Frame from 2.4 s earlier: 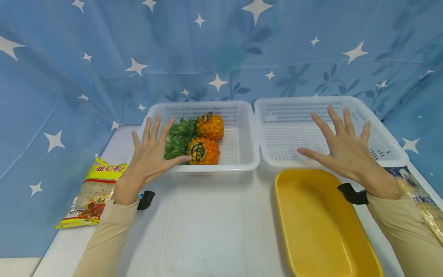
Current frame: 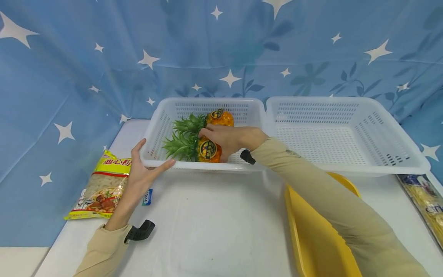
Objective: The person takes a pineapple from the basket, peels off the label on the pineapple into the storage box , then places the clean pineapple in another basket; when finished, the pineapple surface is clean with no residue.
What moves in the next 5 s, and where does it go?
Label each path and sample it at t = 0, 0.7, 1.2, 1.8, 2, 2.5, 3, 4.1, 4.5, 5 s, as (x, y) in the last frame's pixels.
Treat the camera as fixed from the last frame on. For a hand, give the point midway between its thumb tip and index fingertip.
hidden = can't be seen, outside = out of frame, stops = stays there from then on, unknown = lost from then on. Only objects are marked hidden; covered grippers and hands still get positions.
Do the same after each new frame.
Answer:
pineapple with green crown: (199, 148) (204, 148) (217, 142) (221, 163) (228, 190) (243, 215) (235, 211) (234, 207) (235, 205) (235, 202)
round black and gold label: (208, 150) (212, 148) (227, 142) (239, 163) (250, 192) (259, 216) (250, 213) (249, 206) (251, 203) (250, 200)
left hand: (159, 150) (159, 150) (159, 150) (157, 151) (158, 150) (158, 150) (158, 150) (156, 151) (203, 186) (227, 201)
right hand: (211, 151) (215, 152) (229, 146) (240, 167) (250, 194) (260, 217) (251, 215) (251, 206) (252, 205) (254, 201)

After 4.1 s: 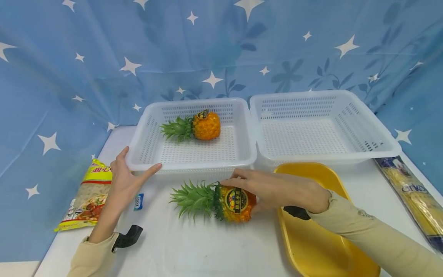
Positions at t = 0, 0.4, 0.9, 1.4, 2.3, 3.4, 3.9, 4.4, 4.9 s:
round black and gold label: (236, 200) (238, 198) (237, 194) (237, 193) (239, 191) (237, 195) (241, 200) (257, 202) (292, 198)
left hand: (143, 155) (189, 184) (215, 197) (216, 199) (219, 197) stops
right hand: (238, 200) (239, 199) (240, 195) (243, 195) (241, 191) (235, 194) (239, 196) (261, 199) (298, 199)

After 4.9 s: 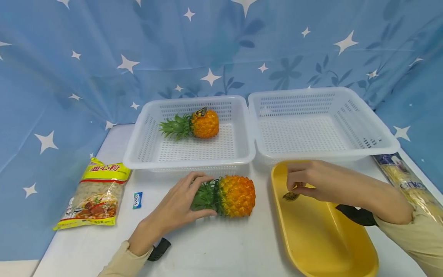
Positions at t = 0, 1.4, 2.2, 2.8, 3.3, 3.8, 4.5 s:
round black and gold label: (291, 196) (291, 205) (289, 204) (289, 204) hidden hidden hidden
right hand: (296, 197) (289, 199) (290, 210) (285, 206) (248, 199) (234, 203) (233, 205)

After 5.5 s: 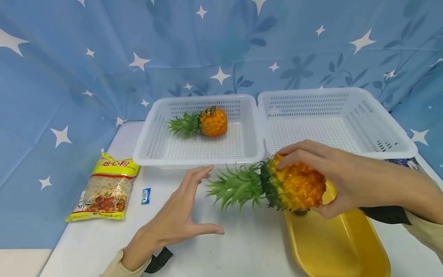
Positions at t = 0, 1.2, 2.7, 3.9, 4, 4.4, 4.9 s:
pineapple with green crown: (277, 184) (357, 112) (345, 132) stops
left hand: (224, 198) (291, 157) (287, 142) stops
right hand: (299, 190) (382, 120) (365, 137) (361, 138) (361, 137) (358, 133) (354, 134)

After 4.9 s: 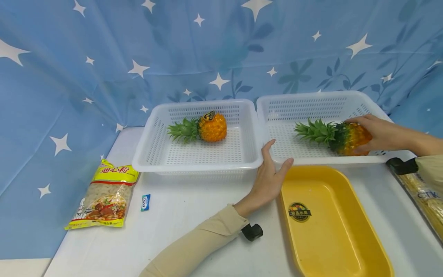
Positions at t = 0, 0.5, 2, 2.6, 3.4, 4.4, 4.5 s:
left hand: (287, 147) (288, 147) (286, 147) (270, 184) (150, 155) (154, 154) (154, 154)
right hand: (353, 137) (351, 138) (350, 129) (314, 149) (245, 121) (216, 118) (217, 121)

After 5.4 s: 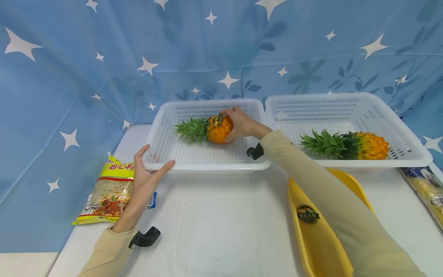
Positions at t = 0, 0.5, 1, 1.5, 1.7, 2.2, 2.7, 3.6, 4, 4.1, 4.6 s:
pineapple with green crown: (210, 129) (208, 130) (208, 131) (206, 127) (204, 122) (199, 140) (214, 194) (239, 209) (239, 208) stops
right hand: (225, 126) (223, 129) (223, 130) (222, 126) (221, 123) (224, 141) (237, 192) (257, 208) stops

